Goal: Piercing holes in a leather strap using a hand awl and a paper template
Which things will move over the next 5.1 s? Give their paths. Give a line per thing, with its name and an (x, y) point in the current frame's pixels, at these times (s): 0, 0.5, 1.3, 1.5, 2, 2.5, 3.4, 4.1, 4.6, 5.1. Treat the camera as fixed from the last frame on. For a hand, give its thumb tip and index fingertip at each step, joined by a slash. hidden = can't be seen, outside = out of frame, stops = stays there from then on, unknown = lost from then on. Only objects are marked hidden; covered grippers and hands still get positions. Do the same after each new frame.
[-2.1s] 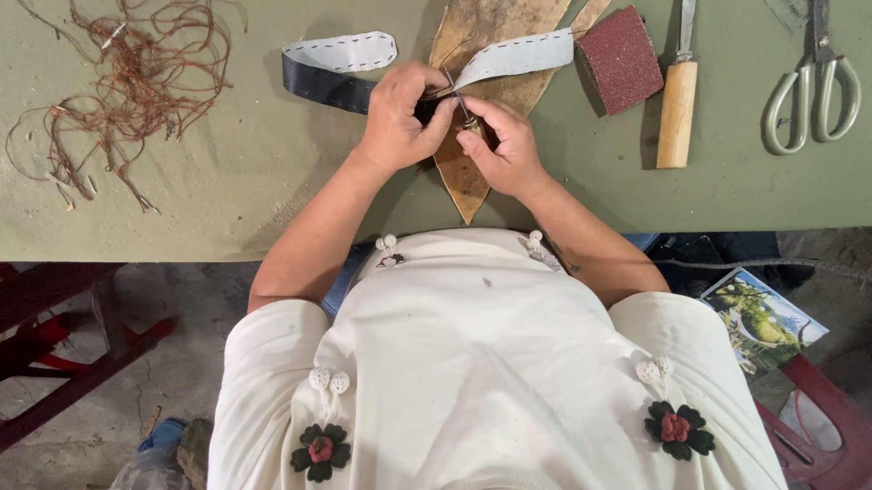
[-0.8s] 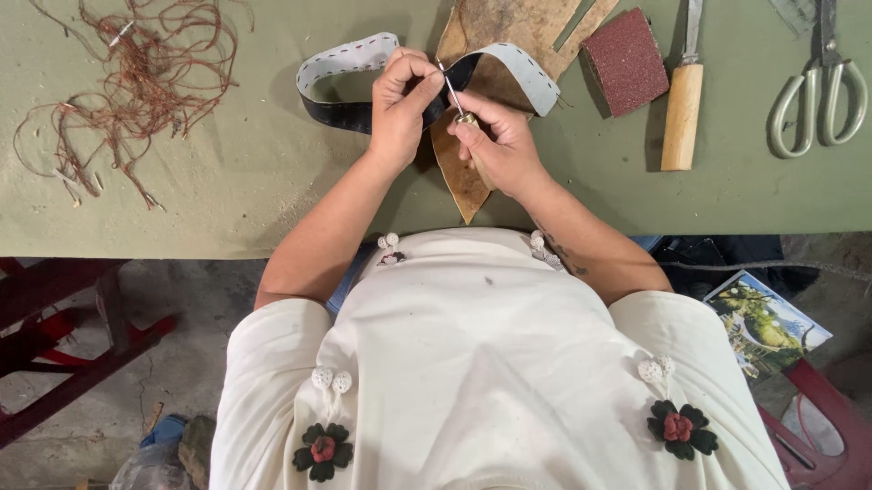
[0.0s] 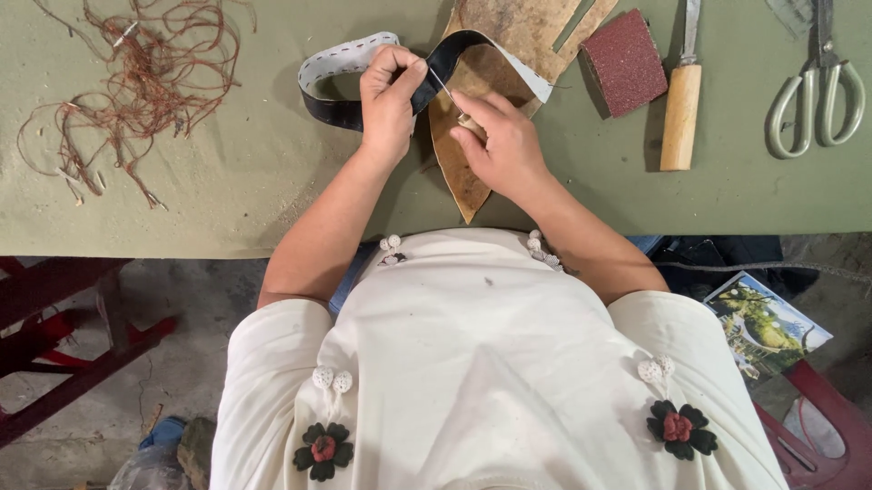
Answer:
black leather strap with white stitched backing: (357, 116) (356, 106) (353, 108) (354, 109) (349, 121) (352, 125) (355, 126) (368, 87) (380, 52) (418, 59)
hand awl with wooden handle: (465, 121) (466, 126) (458, 122) (464, 122) (474, 123) (479, 117) (643, 53) (610, 63) (613, 64) (488, 88)
left hand: (423, 62)/(418, 75) (427, 65)/(425, 76) (421, 63)/(419, 76) (431, 66)/(430, 77) (445, 76)/(445, 73) (444, 81)/(445, 83) (448, 86)/(451, 83) unknown
right hand: (458, 130)/(455, 93) (458, 136)/(456, 103) (451, 134)/(451, 98) (456, 134)/(457, 98) (467, 133)/(464, 102) (468, 128)/(473, 92) (635, 41)/(661, 6) (601, 57)/(617, 26) (603, 61)/(617, 29) (485, 98)/(471, 55)

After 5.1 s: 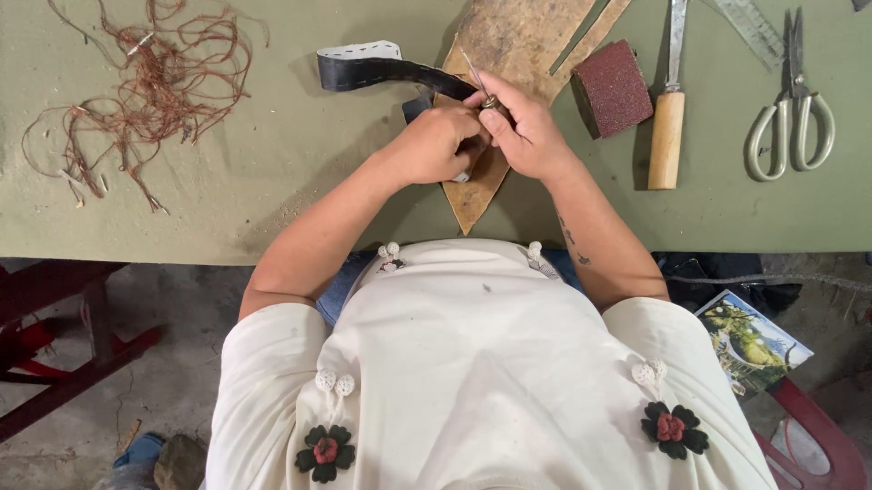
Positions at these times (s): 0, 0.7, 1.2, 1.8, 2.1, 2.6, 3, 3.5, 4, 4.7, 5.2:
black leather strap with white stitched backing: (425, 75) (447, 71) (455, 75) (523, 75) (516, 76) (512, 77) (511, 77) (513, 76) (514, 77) (519, 80) (517, 66)
hand awl with wooden handle: (490, 103) (511, 108) (502, 110) (610, 82) (487, 133) (481, 137) stops
left hand: (464, 150)/(475, 149) (454, 120)/(460, 121) (457, 113)/(459, 113) (452, 89)/(456, 92) (450, 88)/(455, 90) (445, 84)/(456, 86) (445, 82)/(455, 84) (444, 84)/(455, 86) (445, 87)/(454, 85) (449, 91)/(463, 85) (462, 92)/(456, 93)
right hand: (487, 113)/(475, 73) (492, 120)/(494, 79) (490, 127)/(490, 86) (581, 79)/(598, 45) (477, 138)/(478, 91) (472, 142)/(466, 101) stops

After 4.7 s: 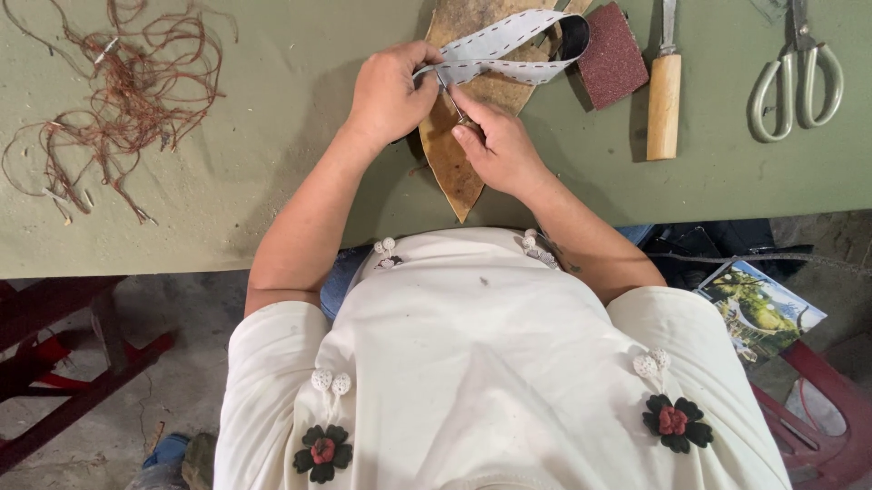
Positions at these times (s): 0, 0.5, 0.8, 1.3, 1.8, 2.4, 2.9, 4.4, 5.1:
black leather strap with white stitched backing: (501, 57) (499, 41) (497, 40) (495, 66) (491, 72) (506, 42) stops
left hand: (429, 75)/(443, 68) (443, 75)/(437, 76) (449, 85)/(445, 87) (385, 112)/(391, 99) (275, 120)/(283, 123) (432, 83)/(443, 82) (427, 92)/(441, 95) (437, 84)/(448, 84) (432, 67)/(438, 73)

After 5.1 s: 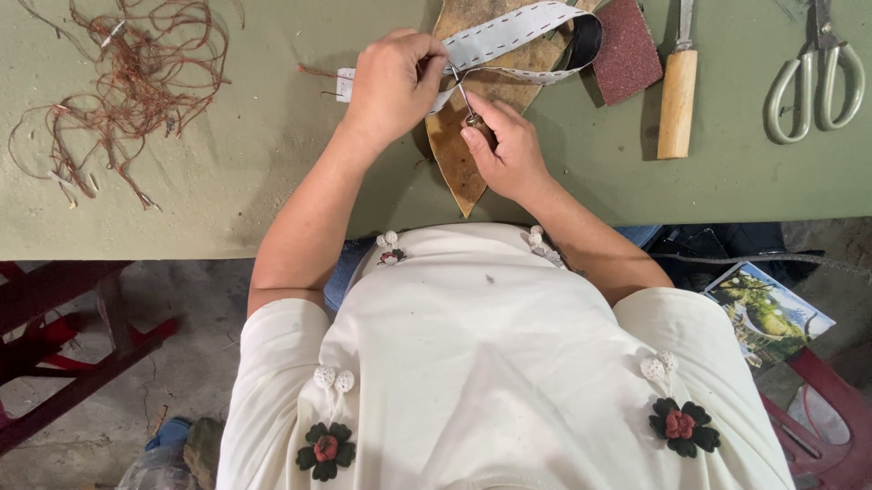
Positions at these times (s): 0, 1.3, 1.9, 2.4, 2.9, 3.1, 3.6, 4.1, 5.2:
black leather strap with white stitched backing: (507, 37) (505, 42) (504, 41) (504, 42) (504, 40) (505, 43) (500, 62) stops
strand of brown stitching thread: (322, 72) (317, 71) (337, 73) (337, 72) (342, 67) (338, 62) (332, 69) stops
left hand: (437, 58)/(442, 65) (422, 76)/(429, 83) (459, 91)/(455, 66) (448, 89)/(448, 84) (449, 85)/(452, 89) (445, 75)/(446, 88) (439, 71)/(440, 85) (441, 73)/(442, 81) (431, 70)/(430, 88)
right hand: (467, 128)/(468, 92) (465, 128)/(467, 96) (471, 125)/(470, 88) (466, 127)/(466, 91) (462, 131)/(468, 94) (460, 136)/(465, 89) (468, 140)/(467, 92) stops

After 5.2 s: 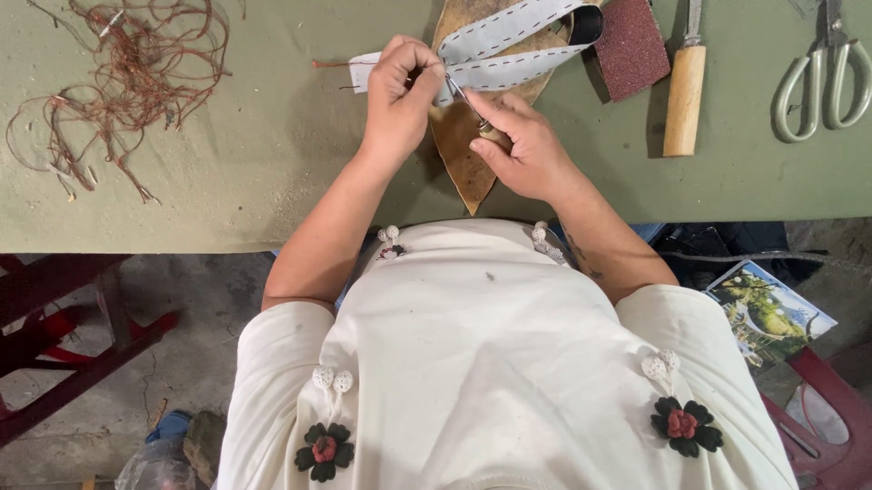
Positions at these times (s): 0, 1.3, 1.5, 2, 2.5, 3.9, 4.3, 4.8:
black leather strap with white stitched backing: (507, 54) (511, 44) (512, 46) (512, 45) (508, 45) (463, 63) (483, 95) (481, 116)
hand awl with wooden handle: (486, 128) (496, 122) (495, 122) (501, 120) (556, 93) (516, 125) (521, 121) (529, 135)
strand of brown stitching thread: (341, 64) (374, 62) (373, 62) (381, 65) (508, 66) hidden hidden hidden
left hand: (438, 65)/(437, 83) (457, 76)/(455, 85) (456, 75)/(455, 83) (468, 86)/(468, 93) (456, 80)/(455, 87) (457, 101)/(467, 97) (460, 92)/(478, 72) (476, 98)/(480, 98)
right hand: (476, 142)/(469, 92) (493, 134)/(483, 95) (493, 134)/(483, 94) (498, 132)/(487, 92) (552, 97)/(550, 48) (486, 117)/(488, 113) (494, 116)/(499, 119) (508, 116)/(505, 110)

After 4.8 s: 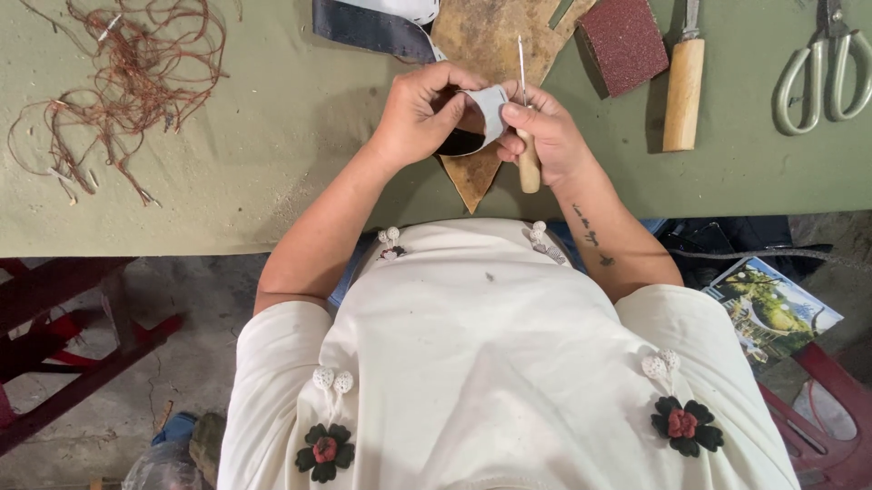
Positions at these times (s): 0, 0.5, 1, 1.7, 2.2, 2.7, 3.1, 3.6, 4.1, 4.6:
black leather strap with white stitched backing: (477, 112) (452, 74) (451, 75) (450, 78) (456, 73) (458, 69) (445, 60) (445, 70) (399, 68) (383, 90)
hand awl with wooden handle: (526, 129) (598, 80) (483, 126) (482, 123) (480, 129) (476, 126) (473, 128) (481, 132) (488, 112) (477, 112)
strand of brown stitching thread: hidden hidden hidden hidden hidden hidden hidden hidden (363, 41) (383, 53)
left hand: (471, 93)/(475, 93) (448, 77)/(458, 68) (440, 83)/(459, 72) (440, 84)/(459, 74) (452, 82)/(444, 91) (451, 82)/(453, 90) (457, 90)/(453, 98) (466, 102)/(464, 111) (362, 76)/(372, 70) (355, 102)/(334, 76)
right hand: (504, 111)/(501, 105) (623, 35)/(599, 19) (480, 134)/(470, 91) (479, 131)/(467, 90) (474, 136)/(463, 98) (473, 137)/(462, 100) (471, 135)/(458, 100) (474, 135)/(464, 125) (480, 119)/(473, 82) (468, 117)/(459, 83)

